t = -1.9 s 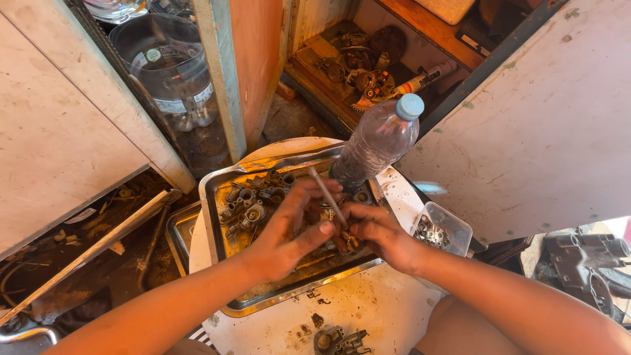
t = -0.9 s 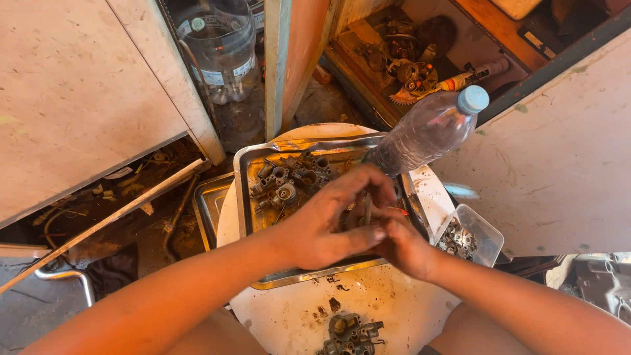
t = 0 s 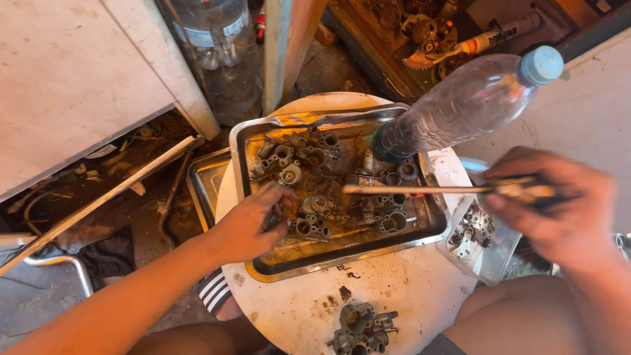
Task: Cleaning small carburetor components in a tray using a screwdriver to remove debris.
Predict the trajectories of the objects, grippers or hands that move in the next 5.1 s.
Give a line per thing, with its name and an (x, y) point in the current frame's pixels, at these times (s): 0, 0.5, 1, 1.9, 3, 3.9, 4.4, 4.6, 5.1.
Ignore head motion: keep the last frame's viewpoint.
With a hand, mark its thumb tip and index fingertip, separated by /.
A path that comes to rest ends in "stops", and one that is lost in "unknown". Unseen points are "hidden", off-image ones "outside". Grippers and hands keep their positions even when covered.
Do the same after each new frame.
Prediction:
screwdriver with orange and black handle: (463, 190) outside (598, 170) (561, 169) (483, 168) (477, 171) (474, 173) (470, 172) (467, 174)
left hand: (285, 223)/(297, 203) (384, 235)/(391, 210) (406, 234)/(404, 211) (410, 209)/(405, 202) (323, 183)/(329, 185) (327, 191)/(333, 178) (340, 189)/(326, 172) (326, 190)/(328, 191) (321, 189)/(326, 189)
right hand: (483, 200)/(490, 180) outside outside (608, 179)/(610, 156) (510, 173)/(519, 154) (502, 177)/(511, 159) (498, 178)/(507, 159) (493, 176)/(504, 158) (491, 176)/(501, 162)

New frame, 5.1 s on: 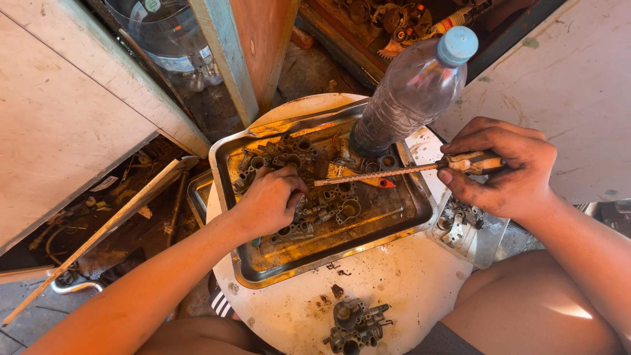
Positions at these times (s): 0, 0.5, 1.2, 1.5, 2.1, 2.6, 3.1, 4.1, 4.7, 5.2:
screwdriver with orange and black handle: (418, 169) (407, 179) (397, 191) (375, 194) (350, 199) (315, 189) (305, 187) (300, 191) (304, 190) (305, 185)
left hand: (297, 196)/(304, 196) (302, 204)/(309, 205) (305, 223)/(314, 210) (300, 226)/(304, 204) (303, 221)/(305, 206) (309, 213)/(307, 210) (307, 214)/(308, 209) (311, 211)/(310, 200) (306, 209)/(311, 202) (302, 208)/(309, 201)
right hand: (440, 168)/(450, 152) (422, 182)/(430, 167) (411, 195)/(415, 180) (393, 195)/(388, 182) (361, 203)/(355, 189) (342, 188)/(307, 176) (304, 201)/(277, 152) (320, 196)/(312, 188) (306, 205)/(313, 183) (316, 203)/(316, 183)

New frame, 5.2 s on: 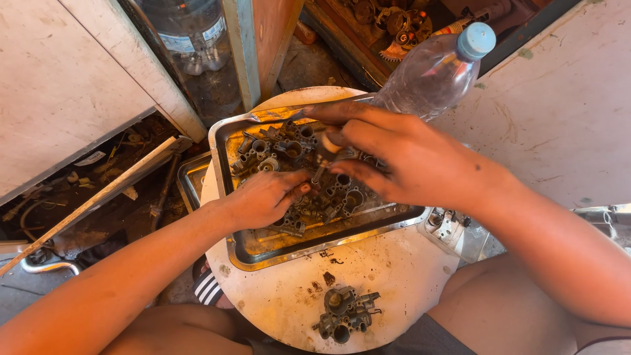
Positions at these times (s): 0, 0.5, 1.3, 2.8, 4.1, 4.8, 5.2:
screwdriver with orange and black handle: (326, 152) (317, 163) (322, 156) (317, 167) (363, 146) (378, 173) (367, 165)
left hand: (306, 188)/(312, 183) (312, 194)/(304, 194) (314, 196)/(305, 194) (305, 208)/(307, 190) (291, 173)/(307, 154) (330, 184)/(319, 167) (329, 172)/(328, 153)
right hand: (335, 170)/(337, 151) (332, 174)/(328, 166) (317, 172)/(336, 155) (326, 184)/(309, 153) (406, 153)/(395, 123) (406, 180)/(388, 164) (395, 173)/(378, 157)

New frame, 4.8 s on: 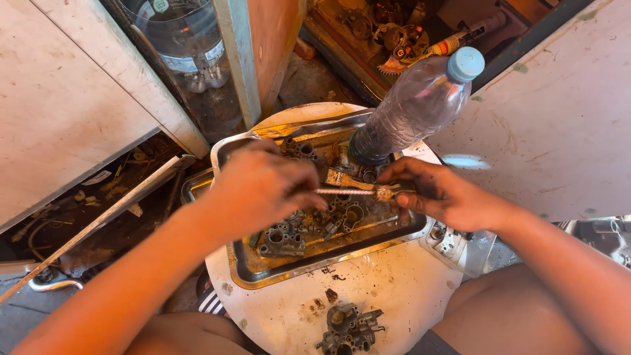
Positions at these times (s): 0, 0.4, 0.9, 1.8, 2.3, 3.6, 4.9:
screwdriver with orange and black handle: (370, 192) (360, 184) (360, 188) (357, 195) (356, 188) (329, 184) (294, 185)
left hand: (322, 206)/(311, 188) (322, 192)/(321, 173) (332, 188)/(348, 180) (320, 193)/(317, 188) (316, 197)/(318, 185) (290, 235)/(291, 220) (288, 236)/(300, 214)
right hand: (399, 199)/(380, 183) (388, 191)/(371, 175) (380, 189)/(364, 176) (374, 205)/(368, 191) (366, 203)/(364, 171) (338, 184)/(335, 142) (306, 192)/(284, 157)

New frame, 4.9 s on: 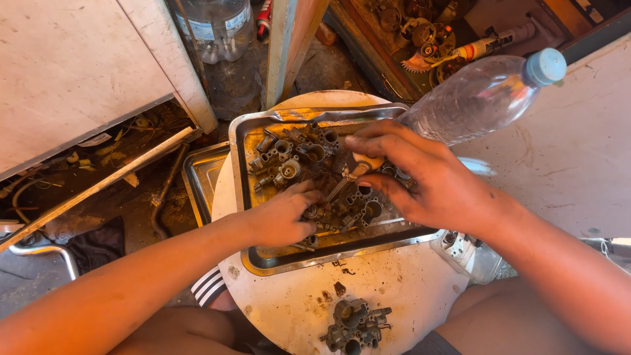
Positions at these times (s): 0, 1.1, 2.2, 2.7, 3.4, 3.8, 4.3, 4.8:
screwdriver with orange and black handle: (353, 173) (361, 181) (359, 184) (375, 174) (359, 180) (360, 188) (364, 173) (359, 181)
left hand: (312, 226)/(324, 204) (332, 215)/(325, 212) (328, 219)/(327, 212) (327, 224)/(326, 212) (331, 223)/(327, 212) (329, 224)/(327, 212) (328, 219)/(325, 212) (328, 218)/(325, 214)
right hand: (363, 182)/(349, 141) (391, 182)/(360, 168) (394, 175)/(365, 172) (362, 187)/(391, 153) (396, 172)/(392, 188) (366, 207)/(367, 174) (371, 189)/(378, 156) (363, 202)/(375, 164)

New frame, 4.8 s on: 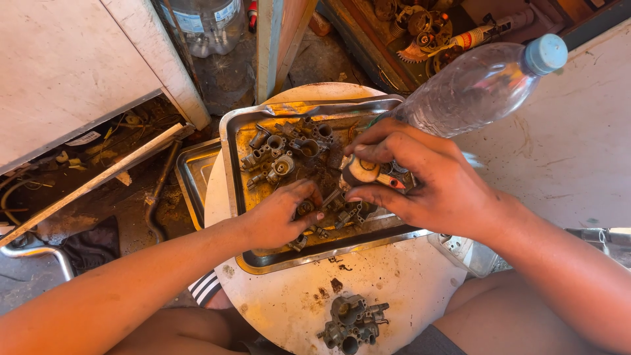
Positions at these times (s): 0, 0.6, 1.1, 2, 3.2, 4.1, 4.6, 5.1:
screwdriver with orange and black handle: (351, 177) (344, 179) (347, 180) (358, 172) (337, 183) (353, 177) (358, 179) (356, 186)
left hand: (323, 215)/(319, 211) (325, 212)/(319, 205) (324, 214)/(324, 207) (320, 212)/(322, 205) (319, 214)/(324, 212) (316, 214)/(321, 207) (321, 222)/(326, 206) (322, 209)/(331, 200)
right hand: (356, 199)/(368, 160) (368, 185)/(354, 172) (338, 205)/(365, 175) (351, 188)/(373, 156) (373, 196)/(337, 182) (379, 188)/(352, 148) (336, 191)/(356, 161) (369, 193)/(346, 167)

